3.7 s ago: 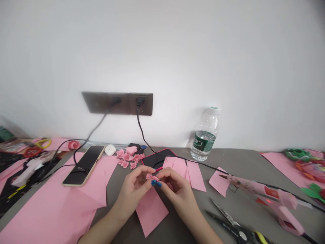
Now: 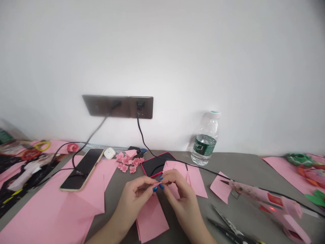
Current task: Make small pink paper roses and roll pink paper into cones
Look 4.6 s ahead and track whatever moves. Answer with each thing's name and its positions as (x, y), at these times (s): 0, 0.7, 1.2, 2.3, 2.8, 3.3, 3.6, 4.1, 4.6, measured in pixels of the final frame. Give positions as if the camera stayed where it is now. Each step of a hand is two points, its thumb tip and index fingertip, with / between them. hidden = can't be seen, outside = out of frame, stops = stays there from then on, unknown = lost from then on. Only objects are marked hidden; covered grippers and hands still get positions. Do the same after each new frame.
small folded pink paper piece: (157, 184) (157, 187) (155, 187) (157, 184) (157, 187) (156, 192) (158, 192) (158, 192) (156, 191)
left hand: (156, 185)/(160, 186) (158, 186)/(162, 187) (157, 182)/(158, 189) (156, 182)/(153, 183) (156, 184)/(155, 188) (157, 185)/(156, 190) (159, 187)/(155, 190) (159, 188)/(155, 190) (156, 184)/(152, 189)
right hand: (163, 183)/(161, 187) (166, 185)/(162, 189) (163, 188)/(156, 192) (159, 183)/(160, 184) (160, 184)/(160, 188) (159, 186)/(161, 189) (160, 185)/(161, 188) (158, 186)/(162, 189) (158, 186)/(159, 184)

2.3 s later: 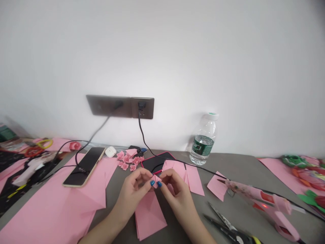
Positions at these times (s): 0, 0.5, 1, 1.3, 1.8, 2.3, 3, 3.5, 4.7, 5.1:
small folded pink paper piece: (156, 181) (156, 183) (156, 188) (158, 188) (157, 188) (155, 187) (157, 187) (156, 186) (155, 184) (153, 185)
left hand: (156, 178)/(152, 180) (155, 180)/(155, 184) (157, 181)/(156, 186) (158, 183)/(155, 186) (158, 184)/(154, 186) (155, 180)/(151, 186) (152, 187)/(159, 192) (157, 183)/(151, 181) (151, 183)/(151, 184) (148, 183)/(154, 186)
right hand: (159, 180)/(159, 181) (159, 181)/(159, 184) (159, 182)/(160, 186) (159, 182)/(160, 184) (157, 183)/(161, 186) (157, 182)/(158, 181) (159, 180)/(162, 180) (158, 182)/(159, 182) (157, 182)/(157, 179) (156, 185)/(154, 186)

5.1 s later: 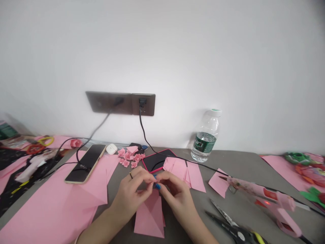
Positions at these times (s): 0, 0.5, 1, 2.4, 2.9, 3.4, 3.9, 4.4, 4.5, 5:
left hand: (149, 180)/(155, 183) (154, 173)/(155, 175) (162, 183)/(160, 180) (161, 180)/(157, 183) (161, 179)/(158, 180) (156, 174)/(153, 176) (156, 175)/(157, 179) (154, 175)/(155, 180) (155, 177)/(156, 181) (155, 178)/(155, 182)
right hand: (157, 182)/(155, 183) (160, 180)/(156, 179) (160, 178)/(159, 175) (163, 181)/(161, 189) (165, 178)/(161, 183) (159, 182)/(152, 184) (158, 177)/(158, 181) (159, 177)/(157, 183) (161, 177)/(159, 184) (159, 178)/(158, 184)

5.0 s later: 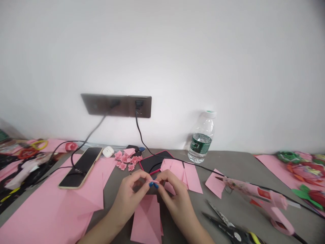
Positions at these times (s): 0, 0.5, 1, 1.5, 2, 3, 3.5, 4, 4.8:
left hand: (152, 180)/(152, 185) (151, 182)/(156, 182) (154, 182)/(151, 182) (155, 186)/(156, 177) (154, 186)/(160, 184) (153, 185)/(154, 179) (149, 183)/(154, 178) (149, 183)/(154, 178) (150, 180)/(149, 181)
right hand: (156, 181)/(155, 186) (161, 178)/(158, 175) (159, 180)/(152, 172) (158, 183)/(155, 177) (157, 182)/(158, 181) (158, 182)/(160, 185) (160, 182)/(159, 183) (158, 182)/(160, 184) (157, 181)/(156, 179)

